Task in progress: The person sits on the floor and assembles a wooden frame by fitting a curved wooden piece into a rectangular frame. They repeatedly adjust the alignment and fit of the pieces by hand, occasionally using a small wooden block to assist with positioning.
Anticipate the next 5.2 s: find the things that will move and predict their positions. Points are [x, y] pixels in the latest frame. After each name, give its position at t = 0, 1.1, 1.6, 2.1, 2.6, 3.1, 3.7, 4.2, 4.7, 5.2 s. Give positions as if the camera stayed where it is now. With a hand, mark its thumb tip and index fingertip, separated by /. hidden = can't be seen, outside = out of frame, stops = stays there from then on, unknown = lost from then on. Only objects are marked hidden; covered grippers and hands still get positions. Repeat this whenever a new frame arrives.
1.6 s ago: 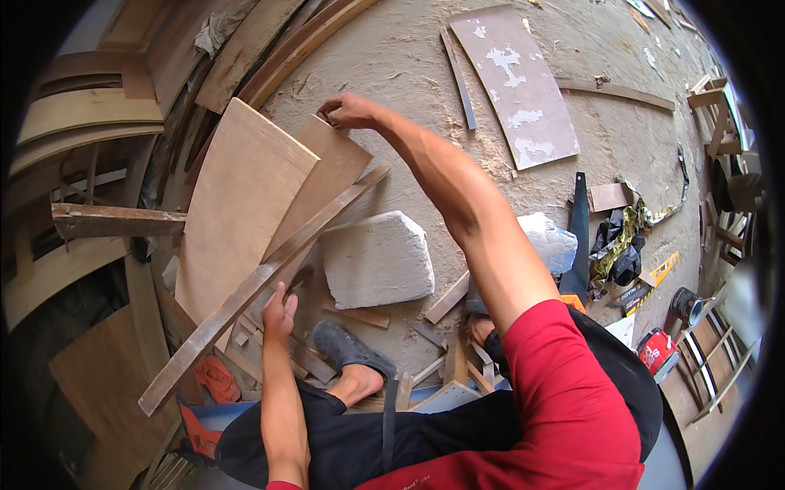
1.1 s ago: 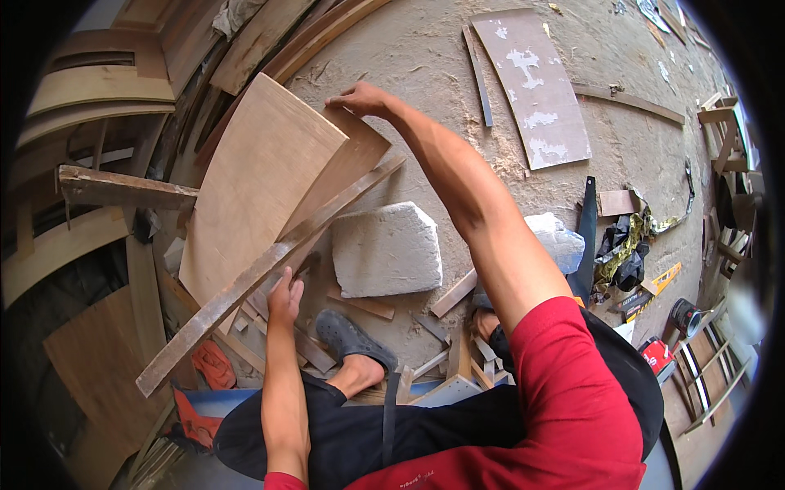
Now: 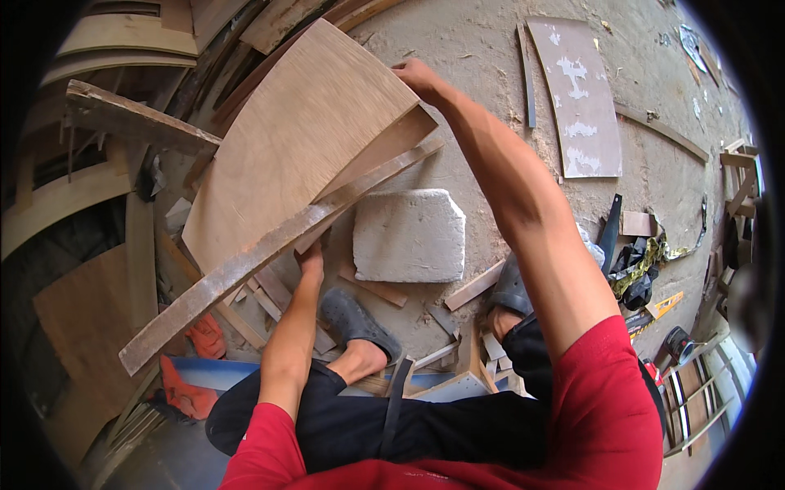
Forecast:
wooden shelf frame with plywood panels: [300, 153] [300, 154] [301, 157] [303, 154] [301, 158] [309, 148] [320, 127] [322, 127] [320, 131] [303, 135]
small dark block: hidden hidden hidden hidden hidden hidden [515, 211] [521, 232] [501, 255] [493, 258]
left hand: [312, 233]/[309, 230] [325, 241]/[308, 242] [299, 251]/[299, 243] [295, 247]/[301, 238] [295, 248]/[304, 237] [296, 235]/[309, 226] [294, 233]/[315, 222] [305, 221]/[316, 214] stops
right hand: [374, 73]/[384, 78] [380, 69]/[387, 81] [379, 70]/[388, 81] [378, 70]/[388, 81] [381, 66]/[393, 81] [487, 104]/[489, 122] [513, 200]/[516, 205] [508, 228]/[516, 222] [487, 253]/[495, 246] [477, 261]/[487, 253]

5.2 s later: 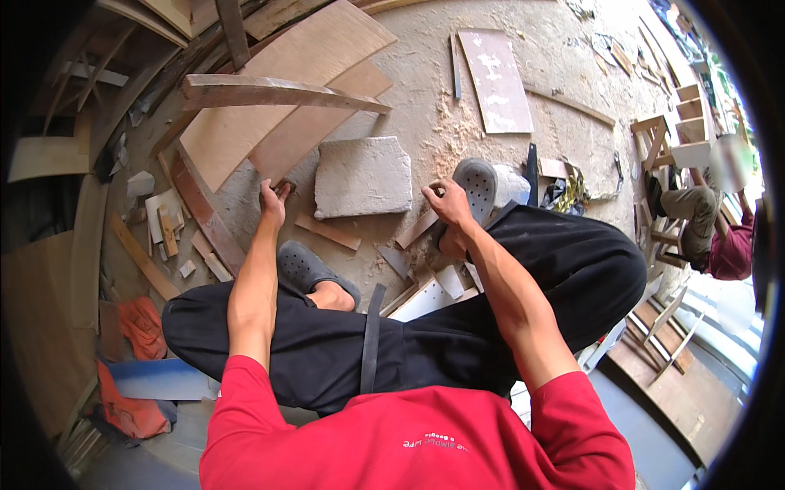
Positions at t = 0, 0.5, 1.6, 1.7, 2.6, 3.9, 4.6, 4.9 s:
wooden shelf frame with plywood panels: [282, 100] [272, 99] [288, 92] [288, 91] [293, 87] [308, 94] [314, 99] [314, 100]
small dark block: [438, 190] [434, 191] hidden hidden hidden [316, 203] [297, 190] [297, 189]
left hand: [268, 179]/[276, 174] [264, 179]/[270, 175] [268, 177]/[272, 176] [268, 176]/[273, 175] [273, 175]/[275, 174] [283, 180]/[283, 179] [285, 183]/[285, 191] [285, 184]/[286, 190]
right hand: [425, 190]/[432, 189] [422, 190]/[429, 190] [404, 239]/[414, 230] [404, 242]/[414, 233] [404, 249]/[413, 243] [311, 201]/[317, 184] [289, 195]/[291, 191] [293, 193]/[293, 189]

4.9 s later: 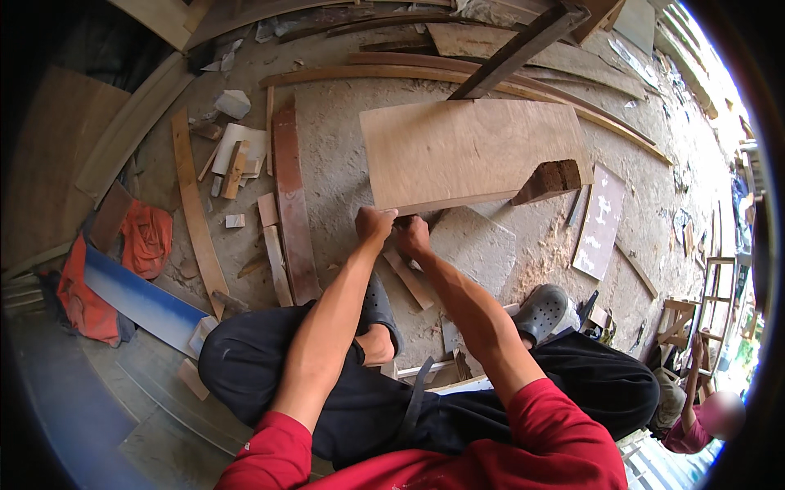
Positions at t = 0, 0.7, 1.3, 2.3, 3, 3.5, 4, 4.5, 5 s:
wooden shelf frame with plywood panels: [466, 153] [466, 154] [466, 148] [441, 143] [436, 140] [440, 141] [439, 141] [428, 136] [417, 129]
small dark block: [402, 222] [404, 220] [415, 224] [471, 266] [470, 265] [470, 265] [471, 265] [466, 263] [463, 261]
left hand: [394, 210]/[388, 214] [396, 210]/[394, 212] [397, 210]/[393, 212] [383, 200]/[391, 201] [381, 193]/[388, 198] [384, 191]/[392, 198] [384, 194]/[385, 198] [378, 201]/[368, 202] [372, 201]/[366, 203]
right hand: [397, 223]/[397, 218] [398, 224]/[401, 218] [408, 227]/[416, 216] [463, 270]/[472, 262] [462, 272]/[473, 262] [462, 273]/[473, 261] [463, 272]/[474, 262] [458, 270]/[469, 260] [456, 270]/[466, 260]

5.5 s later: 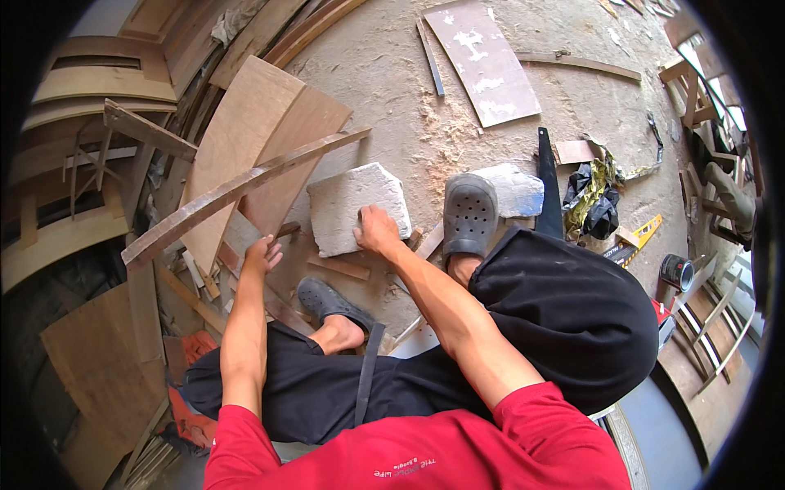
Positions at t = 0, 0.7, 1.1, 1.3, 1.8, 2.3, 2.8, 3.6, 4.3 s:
wooden shelf frame with plywood panels: [251, 165] [250, 166] [252, 165] [252, 164] [256, 165] [256, 162] [257, 164] [270, 159] [270, 155]
left hand: [270, 236]/[271, 236] [284, 231]/[276, 242] [283, 231]/[273, 242] [284, 228]/[274, 241] [277, 226]/[269, 237] [263, 227]/[263, 228] [264, 229]/[268, 226] [266, 227]/[280, 221] [266, 227]/[282, 221]

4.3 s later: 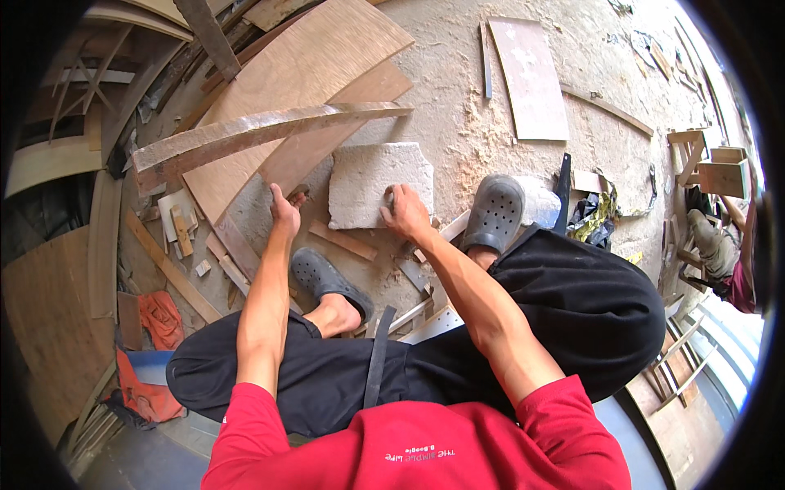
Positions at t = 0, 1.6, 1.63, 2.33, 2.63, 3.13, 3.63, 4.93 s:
wooden shelf frame with plywood panels: [294, 108] [304, 94] [305, 92] [312, 92] [309, 93] [307, 92] [310, 95] [316, 99]
left hand: [271, 184]/[287, 182] [298, 190]/[287, 172] [298, 190]/[288, 172] [299, 186]/[289, 171] [298, 186]/[290, 173] [291, 179]/[292, 173] [298, 177]/[290, 178] [287, 174]/[292, 183]
right hand: [384, 208]/[391, 193] [409, 218]/[416, 199] [412, 219]/[419, 200] [421, 238]/[433, 223] [416, 239]/[426, 225] [336, 186]/[329, 173] [314, 194]/[317, 188] [312, 195]/[313, 194]

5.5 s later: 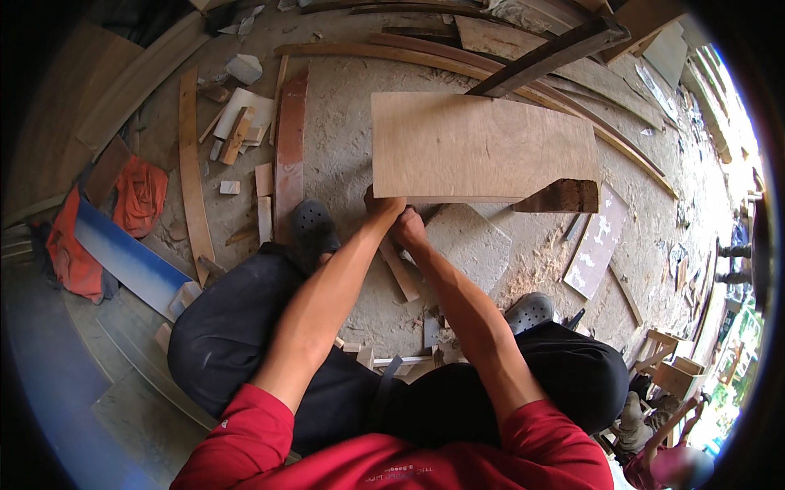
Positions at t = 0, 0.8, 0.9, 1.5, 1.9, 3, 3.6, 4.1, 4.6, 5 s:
left hand: [405, 172]/[397, 171] [402, 173]/[391, 172] [403, 172]/[393, 171] [399, 181]/[388, 176] [403, 189]/[392, 185] [432, 250]/[429, 246] [437, 248]/[433, 243] [390, 258]/[383, 250] [407, 299]/[406, 272] [391, 284]/[403, 272]
right hand: [400, 215]/[401, 218] [403, 208]/[403, 213] [407, 207]/[406, 213] [398, 210]/[403, 209] [441, 230]/[444, 231] [562, 312]/[567, 304] [532, 325]/[537, 320] [470, 321]/[471, 306] [452, 310]/[452, 295] [462, 317]/[465, 307]

